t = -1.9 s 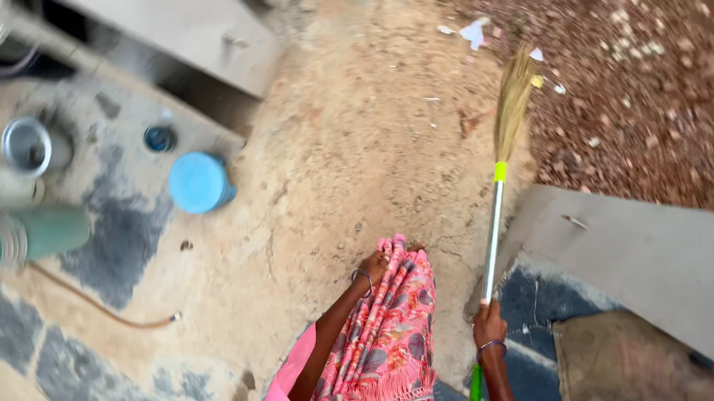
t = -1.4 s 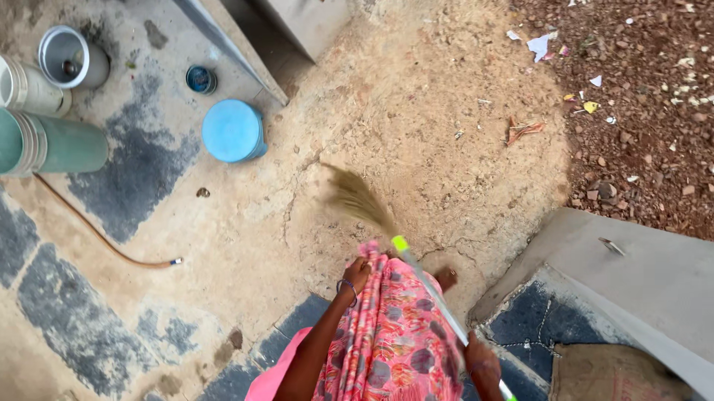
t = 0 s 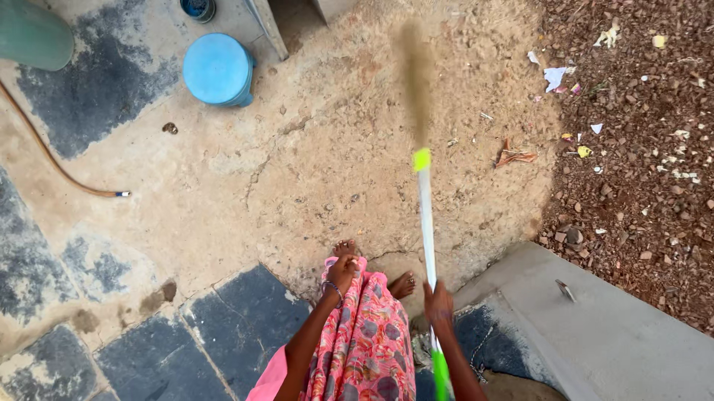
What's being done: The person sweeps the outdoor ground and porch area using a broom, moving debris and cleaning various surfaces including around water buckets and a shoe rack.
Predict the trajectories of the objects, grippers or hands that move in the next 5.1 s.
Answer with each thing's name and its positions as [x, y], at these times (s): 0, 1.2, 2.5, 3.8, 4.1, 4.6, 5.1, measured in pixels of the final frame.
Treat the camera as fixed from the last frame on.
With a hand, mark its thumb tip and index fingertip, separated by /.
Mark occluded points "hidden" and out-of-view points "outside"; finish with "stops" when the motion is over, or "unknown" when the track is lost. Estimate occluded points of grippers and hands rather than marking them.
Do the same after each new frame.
grass broom with metal handle and green grip: [426, 206] [486, 271] [443, 302] [399, 132] [503, 38] [513, 89] [488, 122]
left hand: [354, 257]/[359, 254] [368, 261]/[371, 260] [417, 269]/[418, 268] [371, 169]/[374, 173] [350, 145]/[353, 150] [367, 127]/[370, 131] [402, 132]/[403, 135]
right hand: [425, 277]/[434, 280] [479, 322]/[487, 338] [457, 379]/[467, 387] [443, 164]/[446, 156] [458, 97]/[456, 111] [483, 132]/[483, 149] [495, 170]/[501, 181]

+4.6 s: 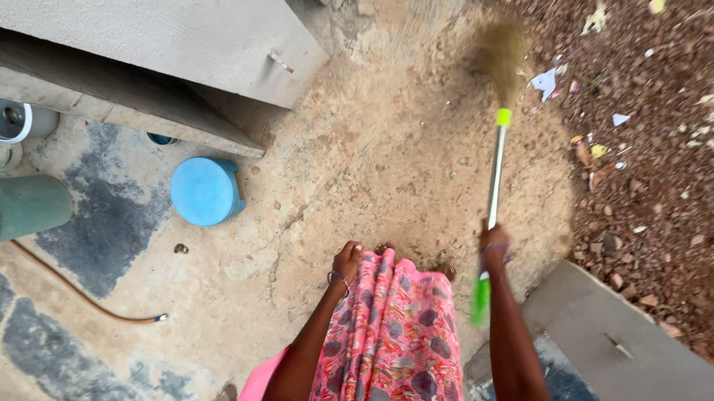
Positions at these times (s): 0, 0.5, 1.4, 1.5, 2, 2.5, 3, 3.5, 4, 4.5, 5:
grass broom with metal handle and green grip: [499, 162] [482, 205] [545, 239] [504, 267] [576, 238] [567, 191] [503, 133] [486, 179] [490, 223] [527, 260] [442, 60]
left hand: [360, 246]/[364, 246] [397, 248]/[399, 247] [424, 251]/[424, 251] [427, 252]/[427, 251] [443, 240]/[441, 240] [471, 218]/[471, 221] [404, 134]/[405, 139] [406, 93]/[408, 105] [445, 116]/[447, 123] [448, 117]/[449, 123] outside
right hand: [479, 216]/[484, 229] [503, 260]/[514, 264] [535, 321]/[540, 332] [528, 360]/[538, 364] [557, 308]/[558, 324] [545, 238]/[544, 255] [517, 186]/[522, 202] [498, 238]/[504, 256] [491, 291]/[497, 306] [471, 307]/[454, 321] [399, 43]/[399, 47]

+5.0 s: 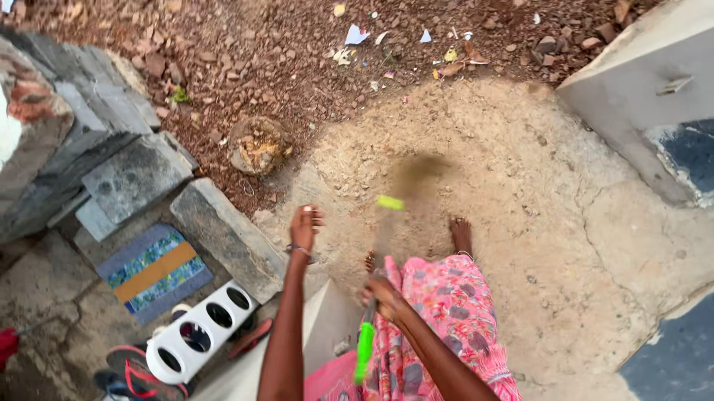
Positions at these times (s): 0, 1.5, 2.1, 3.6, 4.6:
grass broom with metal handle and green grip: [382, 243] [409, 194] [549, 239] [475, 237] [412, 152]
left hand: [308, 208]/[316, 208] [332, 213]/[342, 214] [364, 193]/[373, 195] [343, 218]/[353, 220] [334, 232]/[344, 232]
right hand: [366, 278]/[367, 276] [406, 232]/[409, 234] [498, 234]/[502, 239] [420, 259]/[426, 258] [429, 219]/[434, 210]

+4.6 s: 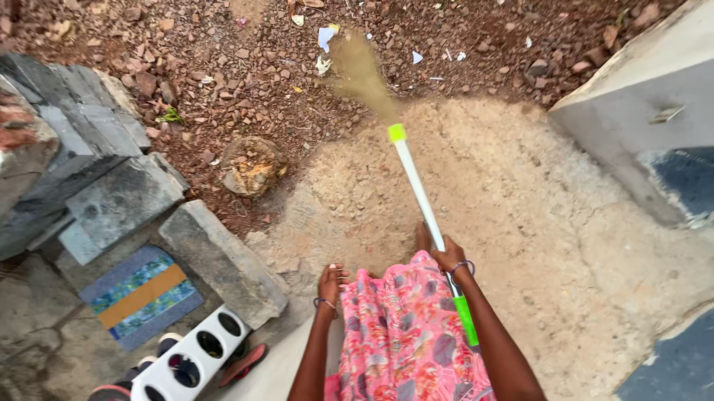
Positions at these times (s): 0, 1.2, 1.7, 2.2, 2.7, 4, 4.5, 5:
grass broom with metal handle and green grip: [413, 178] [523, 52] [463, 83] [405, 119] [429, 125] [379, 126] [383, 80] [415, 31]
left hand: [334, 261]/[344, 261] [393, 184]/[400, 187] [395, 170]/[403, 170] [343, 153]/[352, 157] [353, 157]/[360, 162] [343, 157]/[352, 160] [317, 163]/[327, 165] [305, 132]/[316, 134]
right hand: [431, 247]/[436, 238] [514, 125]/[524, 119] [464, 150]/[467, 149] [440, 191]/[440, 175] [454, 184]/[451, 177] [382, 171]/[386, 173] [388, 153]/[390, 151] [432, 105]/[434, 101]

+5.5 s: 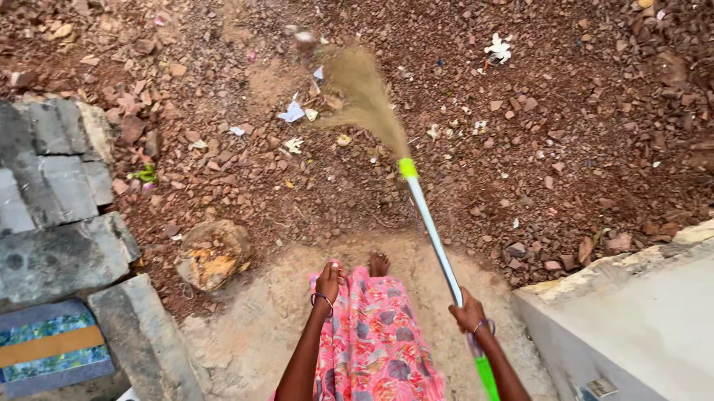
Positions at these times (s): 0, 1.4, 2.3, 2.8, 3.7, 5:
grass broom with metal handle and green grip: [425, 212] [449, 207] [318, 187] [338, 198] [390, 230] [265, 143]
left hand: [336, 261]/[343, 264] [348, 242]/[352, 242] [268, 258]/[278, 258] [270, 249]/[281, 251] [263, 257]/[274, 257] [236, 205]/[248, 198]
right hand: [446, 305]/[449, 288] [437, 258]/[441, 256] [353, 269]/[353, 262] [382, 287]/[384, 273] [448, 232]/[455, 215] [300, 185]/[306, 189]

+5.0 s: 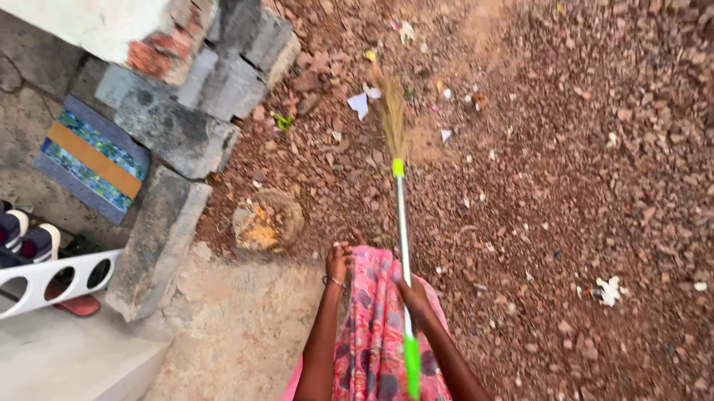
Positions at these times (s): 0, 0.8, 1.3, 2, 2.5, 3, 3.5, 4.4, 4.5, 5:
grass broom with metal handle and green grip: [402, 217] [374, 191] [368, 191] [461, 202] [451, 170] [409, 147] [357, 103] [397, 30] [423, 28] outside
small green leafy sprig: [283, 120] [264, 104] hidden hidden hidden hidden hidden outside stops
left hand: [337, 237]/[349, 238] [295, 201]/[310, 203] [300, 210]/[313, 212] [309, 208]/[322, 212] [311, 194]/[325, 199] [315, 181]/[327, 187] [300, 166]/[314, 170] [356, 104]/[369, 111] [358, 103]/[370, 109] [370, 59]/[382, 67]
right hand: [396, 275]/[396, 279] [409, 263]/[417, 259] [396, 264]/[406, 253] [423, 248]/[425, 252] [425, 234]/[430, 237] [392, 222]/[396, 218] [346, 175]/[347, 177] [420, 101]/[420, 99] [426, 97]/[427, 94] [469, 35]/[474, 33]

